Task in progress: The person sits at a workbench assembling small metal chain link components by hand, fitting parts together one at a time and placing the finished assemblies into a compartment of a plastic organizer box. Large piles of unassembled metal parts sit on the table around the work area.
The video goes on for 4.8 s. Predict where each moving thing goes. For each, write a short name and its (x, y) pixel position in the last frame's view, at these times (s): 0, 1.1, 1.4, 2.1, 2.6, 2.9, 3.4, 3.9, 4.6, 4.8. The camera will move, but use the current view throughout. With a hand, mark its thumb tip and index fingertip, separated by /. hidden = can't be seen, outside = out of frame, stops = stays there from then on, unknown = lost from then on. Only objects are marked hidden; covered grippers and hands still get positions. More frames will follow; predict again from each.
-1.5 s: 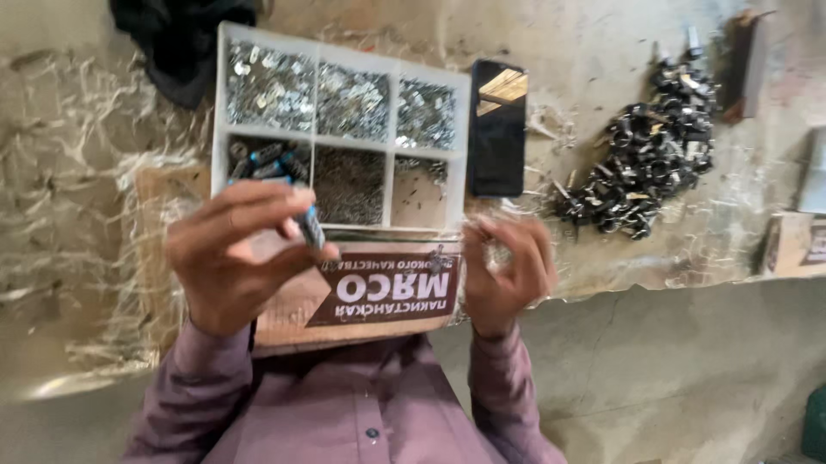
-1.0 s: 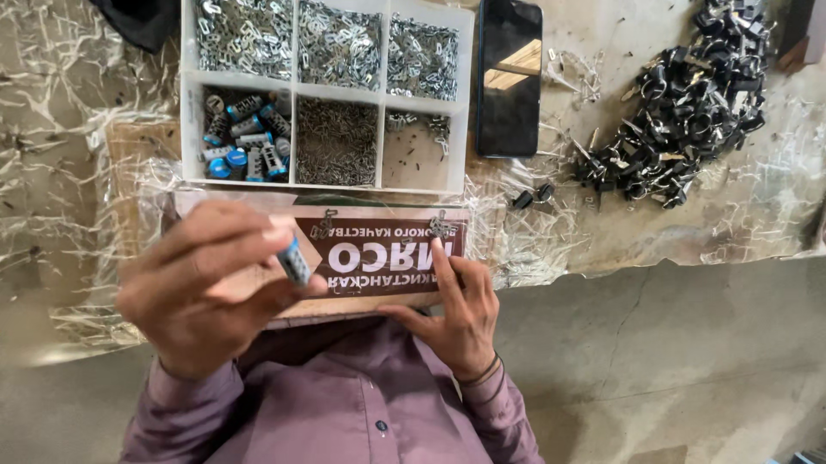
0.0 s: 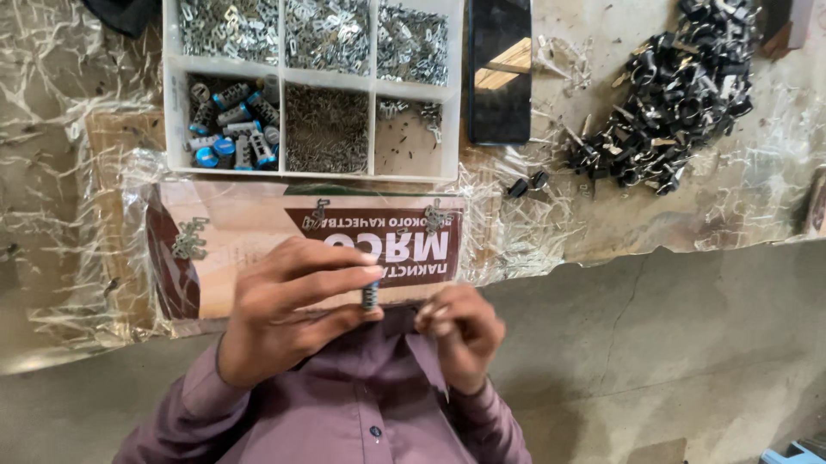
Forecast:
grey lock cylinder with blue cap: (370, 294) (379, 285) (263, 270) (221, 292) (342, 295) (348, 296) (362, 297) (361, 297) (365, 289) (370, 291)
left hand: (370, 313)/(371, 272) (373, 304)/(379, 263) (273, 297)/(245, 250) (230, 310)/(196, 270) (341, 320)/(336, 272) (344, 320)/(339, 272) (354, 319)/(356, 275) (352, 319)/(354, 275) (358, 310)/(367, 269) (355, 311)/(371, 271)
right hand: (425, 320)/(431, 309) (395, 287)/(400, 268) (304, 302)/(297, 280) (310, 334)/(292, 321) (371, 290)/(387, 289) (371, 286)/(379, 288) (380, 295)/(385, 276) (383, 295)/(382, 283) (380, 282)/(386, 275) (385, 287)/(393, 273)

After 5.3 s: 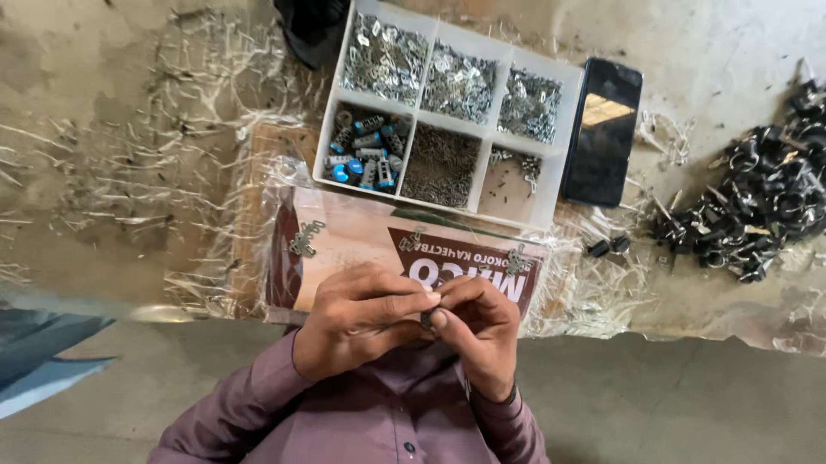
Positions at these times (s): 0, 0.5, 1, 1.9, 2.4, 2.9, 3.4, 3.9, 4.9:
left hand: (426, 339)/(432, 300) (423, 333)/(430, 291) (425, 334)/(441, 296) (423, 338)/(434, 301) (424, 346)/(439, 296) (423, 339)/(430, 318) (421, 340)/(430, 324) (427, 351)/(436, 317) (431, 342)/(451, 309)
right hand: (440, 317)/(447, 306) (446, 311)/(449, 297) (450, 307)/(453, 301) (447, 321)/(450, 307) (440, 325)/(451, 301) (438, 328)/(452, 305) (438, 334)/(450, 311) (442, 336)/(453, 313) (444, 330)/(448, 306)

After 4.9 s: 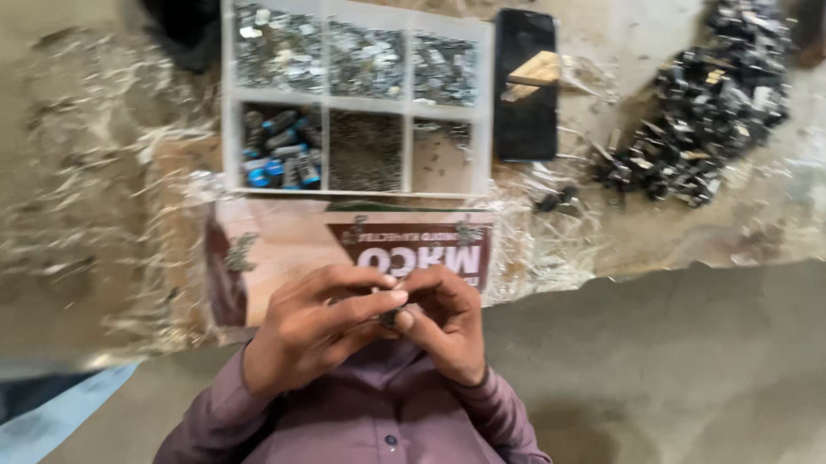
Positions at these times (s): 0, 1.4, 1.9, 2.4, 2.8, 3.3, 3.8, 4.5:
grey lock cylinder with blue cap: (390, 313) (371, 303) (383, 308) (387, 322) (194, 287) (234, 298) (370, 302) (381, 305)
left hand: (387, 331)/(396, 296) (375, 326)/(365, 283) (378, 328)/(375, 287) (388, 335)/(387, 302) (218, 302)/(172, 274) (251, 311)/(217, 281) (368, 323)/(367, 285) (383, 338)/(382, 283)
right hand: (404, 316)/(404, 291) (417, 283)/(426, 277) (396, 302)/(402, 297) (403, 334)/(412, 312) (294, 327)/(284, 295) (356, 338)/(341, 319) (407, 305)/(418, 297) (405, 307)/(438, 303)

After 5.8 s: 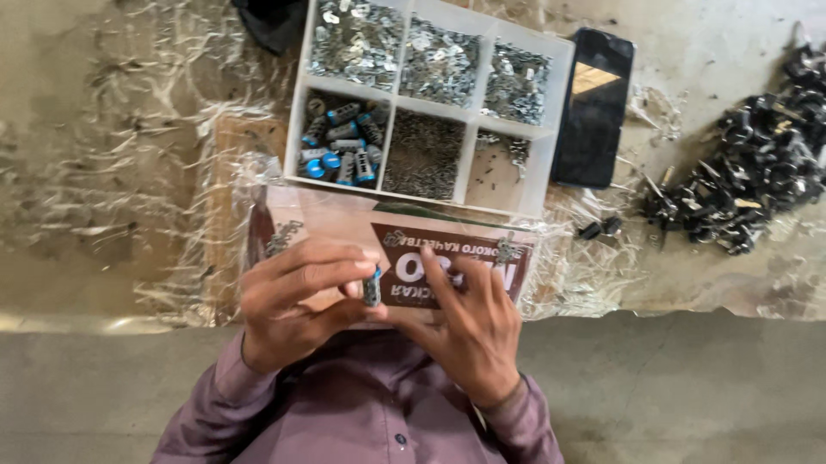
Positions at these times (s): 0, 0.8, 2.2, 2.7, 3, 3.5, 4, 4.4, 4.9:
grey lock cylinder with blue cap: (372, 287) (375, 293) (414, 326) (418, 327) (333, 296) (252, 279) (419, 307) (432, 312) (435, 316)
left hand: (378, 312)/(360, 268) (382, 309)/(370, 271) (409, 346)/(410, 306) (415, 345)/(420, 309) (348, 324)/(320, 280) (273, 298)/(229, 260) (422, 332)/(418, 289) (430, 338)/(428, 294) (432, 340)/(433, 294)
right hand: (398, 319)/(426, 258) (432, 323)/(444, 306) (454, 334)/(460, 329) (436, 325)/(449, 304) (373, 325)/(380, 297) (323, 329)/(319, 281) (444, 309)/(451, 304) (448, 311)/(476, 315) (460, 311)/(475, 286)

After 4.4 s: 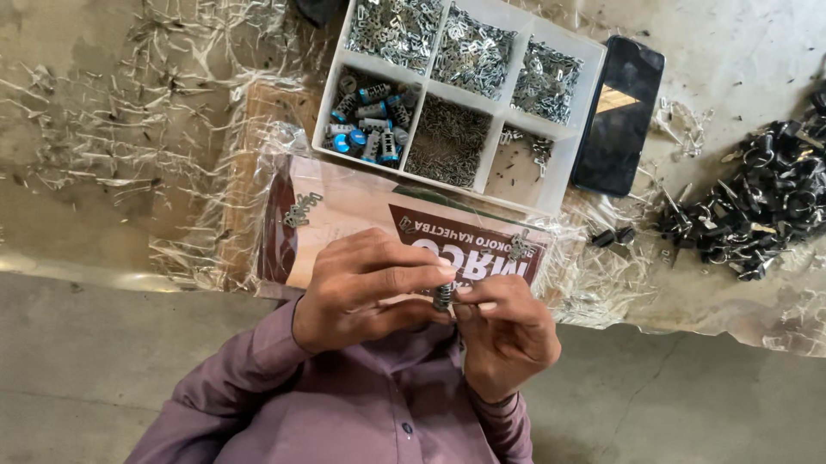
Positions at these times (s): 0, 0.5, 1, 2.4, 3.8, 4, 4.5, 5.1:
grey lock cylinder with blue cap: (444, 294) (447, 297) (463, 280) (456, 295) hidden hidden hidden hidden
pair of black-headed keys: (613, 237) (613, 237) (613, 237) (499, 305) outside outside hidden hidden
left hand: (438, 320)/(442, 274) (440, 322)/(447, 274) (439, 286)/(459, 266) (442, 294)/(457, 283) (325, 317)/(329, 295) (388, 366)/(390, 346) (354, 334)/(386, 321) (381, 292)/(389, 271)
right hand: (458, 298)/(486, 304) (469, 301)/(486, 278) (584, 249)/(601, 240) (487, 301)/(510, 288) (503, 275)/(494, 267) (632, 179)/(631, 161) (542, 368)/(538, 351) (486, 391)/(487, 380)

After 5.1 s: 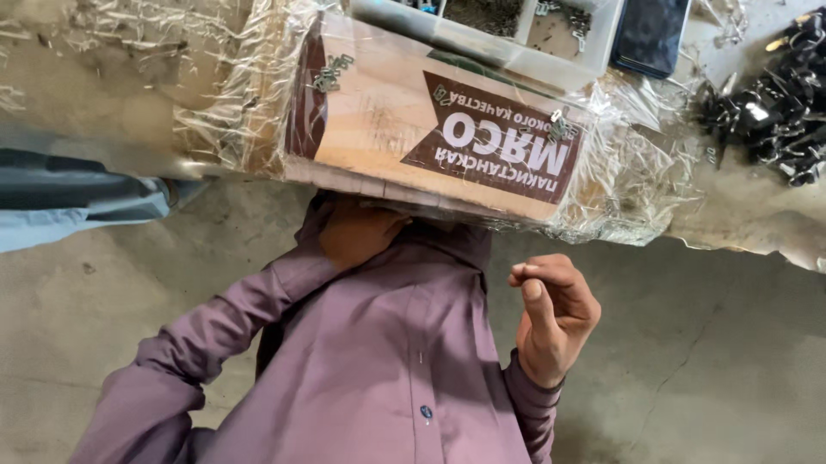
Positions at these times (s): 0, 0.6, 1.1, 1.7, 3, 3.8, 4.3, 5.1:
grey lock cylinder with blue cap: hidden hidden hidden hidden hidden hidden (537, 82) outside
left hand: (405, 224)/(412, 205) (417, 194)/(424, 172) (406, 221)/(414, 198) (421, 146)/(444, 112) (398, 61)/(402, 29) outside (508, 89)/(550, 2) outside
right hand: (530, 281)/(530, 271) (543, 326)/(546, 309) outside (609, 252)/(620, 218) (770, 236)/(722, 270) (558, 56)/(589, 19) (538, 102)/(530, 82) (510, 3)/outside

